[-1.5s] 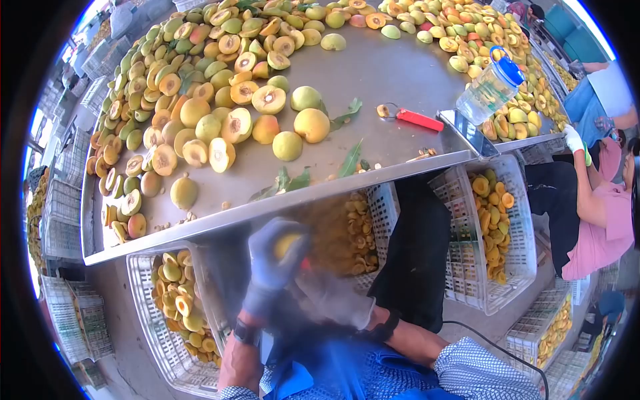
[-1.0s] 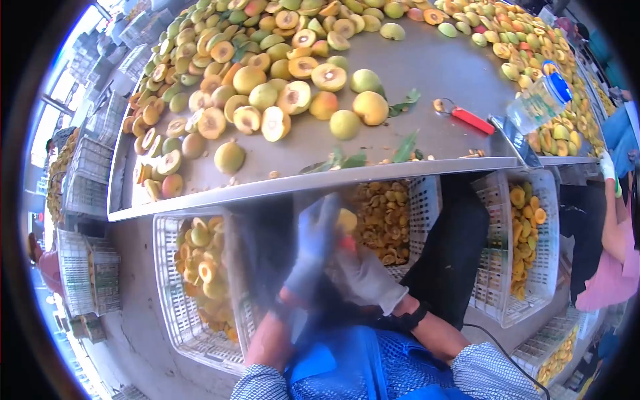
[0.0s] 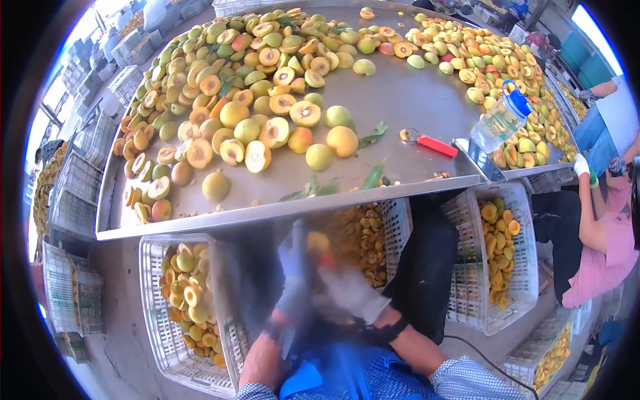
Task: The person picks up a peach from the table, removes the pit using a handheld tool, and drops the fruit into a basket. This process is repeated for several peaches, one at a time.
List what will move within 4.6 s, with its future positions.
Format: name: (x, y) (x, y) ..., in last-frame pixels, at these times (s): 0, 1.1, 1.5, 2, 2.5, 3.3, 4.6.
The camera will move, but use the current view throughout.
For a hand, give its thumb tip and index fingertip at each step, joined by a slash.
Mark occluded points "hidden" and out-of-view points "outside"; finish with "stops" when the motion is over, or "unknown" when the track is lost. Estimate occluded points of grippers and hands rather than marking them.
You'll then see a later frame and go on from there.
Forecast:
red-handled pitting tool: (326, 260) (356, 255) (365, 252) (339, 265) (334, 267) (330, 273) (358, 259)
yellow peach half: (317, 243) (456, 163) stops
large orange-yellow peach half: (342, 141) (350, 140) (329, 191) (322, 248) (321, 249) (322, 250) (203, 262)
left hand: (299, 224)/(312, 232) (357, 157)/(354, 128) (321, 185)/(331, 164) (288, 233)/(322, 226) (302, 228)/(321, 231) (331, 241)/(334, 246) (210, 256)/(207, 247)
right hand: (321, 267)/(320, 274) (351, 259)/(351, 278) (363, 262)/(358, 265) (331, 274)/(339, 268) (329, 275)/(331, 265) (324, 282)/(321, 283) (360, 259)/(352, 277)

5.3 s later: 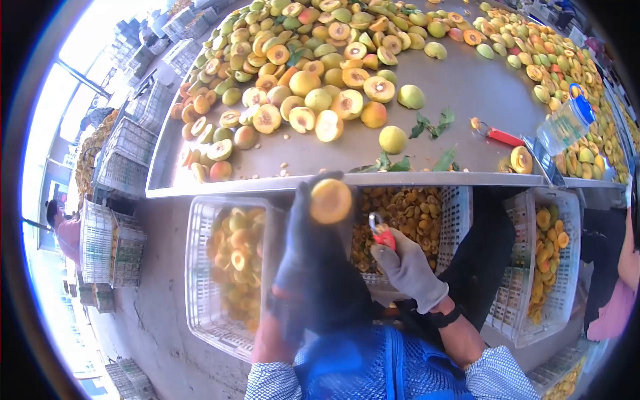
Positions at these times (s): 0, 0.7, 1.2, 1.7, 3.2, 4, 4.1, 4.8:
red-handled pitting tool: (383, 236) (384, 235) (379, 241) (385, 242) (377, 250) (391, 262) (393, 267) (401, 237)
olive-yellow peach half: (330, 201) (377, 215) (379, 223) (384, 227) (384, 232) (397, 240) (396, 243) hidden
left hand: (308, 187)/(331, 175) (367, 199)/(380, 202) (376, 205)/(381, 209) (388, 209)/(390, 217) (383, 202)/(393, 227) (389, 202)/(413, 239) (382, 201)/(411, 236) (354, 168)/(345, 142)
right hand: (378, 244)/(379, 247) (373, 247)/(375, 238) (367, 249)/(363, 244) (375, 262)/(370, 263) (377, 252)/(373, 278) (397, 263)/(389, 289) (398, 266)/(391, 292) (402, 241)/(393, 259)

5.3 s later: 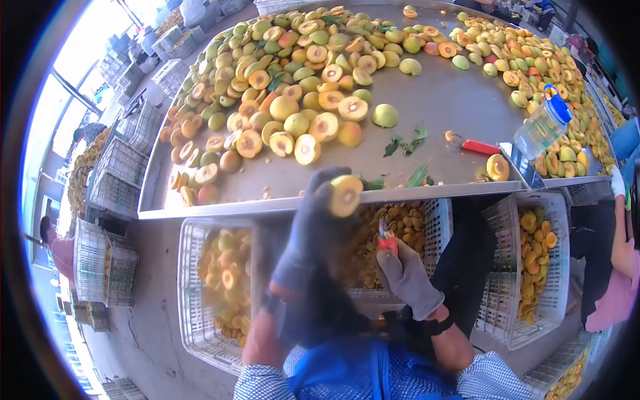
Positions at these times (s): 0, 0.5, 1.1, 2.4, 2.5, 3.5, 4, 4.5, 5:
red-handled pitting tool: (387, 243) (368, 245) (368, 249) (376, 251) (373, 250) (368, 252) (363, 261) (361, 270) (366, 276)
yellow-green peach half: (345, 195) (358, 225) (360, 228) (356, 234) (356, 236) (361, 231) (363, 243) (369, 252) (369, 255)
left hand: (337, 186)/(348, 174) (351, 212)/(360, 208) (347, 210)/(365, 216) (344, 215)/(361, 216) (344, 213)/(358, 223) (348, 217)/(367, 219) (362, 221)/(374, 242) (372, 231)/(379, 243) (353, 222)/(383, 252)
right hand: (383, 250)/(381, 257) (357, 255)/(361, 247) (359, 259)/(359, 252) (365, 260)/(376, 253) (365, 260)/(375, 253) (358, 259)/(358, 263) (356, 272)/(354, 284) (363, 272)/(362, 296) (367, 281)/(362, 300)

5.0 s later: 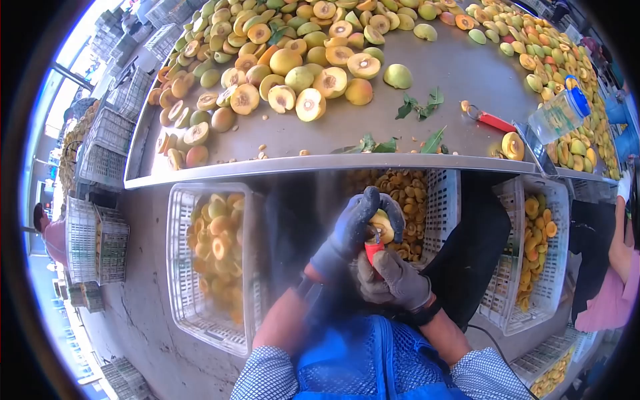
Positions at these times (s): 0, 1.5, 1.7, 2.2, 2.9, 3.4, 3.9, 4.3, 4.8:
red-handled pitting tool: (374, 250) hidden (392, 226) (389, 234) (383, 235) (374, 239) (366, 250) (368, 241) (388, 222)
pale yellow peach half: (311, 104) (316, 121) (359, 178) (378, 211) (379, 214) (369, 214) (369, 227) (367, 216) (310, 213)
left hand: (365, 188)/(395, 224) (318, 128)/(310, 98) (358, 178)/(351, 152) (377, 206)/(376, 191) (367, 196)/(384, 195) (384, 202)/(383, 206) (375, 204)/(385, 218) (352, 186)/(374, 201) (267, 188)/(312, 190)
right hand: (375, 257)/(368, 277) (381, 234)/(374, 233) (398, 238)/(370, 244) (382, 246)/(380, 237) (369, 246)/(370, 242) (360, 251)/(361, 248) (370, 249)/(363, 273) (358, 247)/(358, 250) (383, 246)/(389, 246)

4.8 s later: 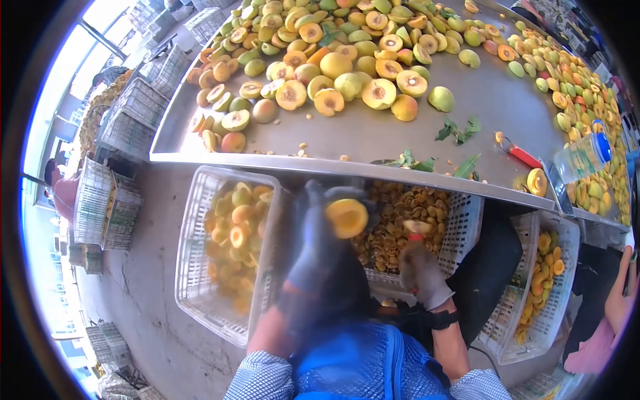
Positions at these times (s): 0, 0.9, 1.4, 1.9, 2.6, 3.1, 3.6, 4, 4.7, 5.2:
red-handled pitting tool: (415, 238) (401, 227) (399, 222) (395, 226) (387, 234) (386, 240) (380, 243) (384, 241) (380, 241) (382, 246)
orange-yellow peach half: (329, 102) (333, 140) (390, 195) (394, 204) (382, 203) (375, 209) (368, 216) (366, 214) (382, 219) (392, 227)
left hand: (308, 187)/(350, 196) (338, 136)/(334, 116) (380, 184)/(382, 174) (387, 186)/(395, 190) (393, 193)/(392, 195) (404, 210)/(400, 209) (391, 211)/(390, 213) (388, 206)/(386, 204) (396, 207)/(398, 216) (399, 210)/(402, 228)
right hand: (407, 260)/(412, 260) (394, 235)/(391, 242) (390, 232)/(393, 228) (389, 235)/(387, 232) (375, 236)/(373, 237) (374, 255)/(376, 268) (370, 251)/(361, 265) (375, 245)/(371, 265) (373, 243)/(367, 268) (386, 249)/(378, 274)

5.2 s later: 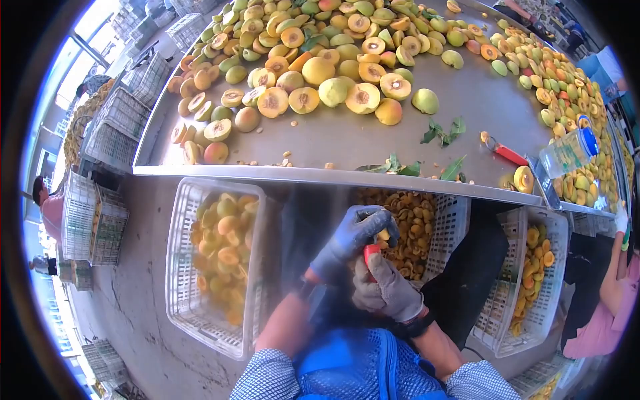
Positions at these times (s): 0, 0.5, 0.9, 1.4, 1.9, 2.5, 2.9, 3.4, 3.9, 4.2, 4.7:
red-handled pitting tool: (372, 253) (373, 264) (402, 241) (399, 242) (434, 224) (412, 226) (397, 244) (390, 246) (385, 255) (390, 249) (385, 254)
yellow peach half with reddish center: (363, 98) (363, 98) (363, 98) (370, 97) (389, 121) (392, 223) (389, 224) (387, 226) (387, 234) (386, 230) (381, 230)
left hand: (388, 217)/(392, 234) (377, 217)/(399, 243) (272, 204)/(269, 200) (369, 107)/(361, 81) (388, 145)/(386, 123) (385, 210)/(397, 200) (380, 211)/(391, 206) (381, 211)/(387, 210) (387, 213)/(391, 224) (384, 212)/(396, 219) (397, 225)/(395, 224)
right hand: (377, 256)/(370, 281) (376, 268)/(370, 290) (404, 242)/(391, 260) (393, 246)/(386, 261) (427, 228)/(413, 242) (402, 233)/(403, 223) (391, 251)/(394, 243) (388, 253)/(386, 245) (377, 260)/(374, 263) (385, 253)/(376, 269) (381, 258)/(375, 279)

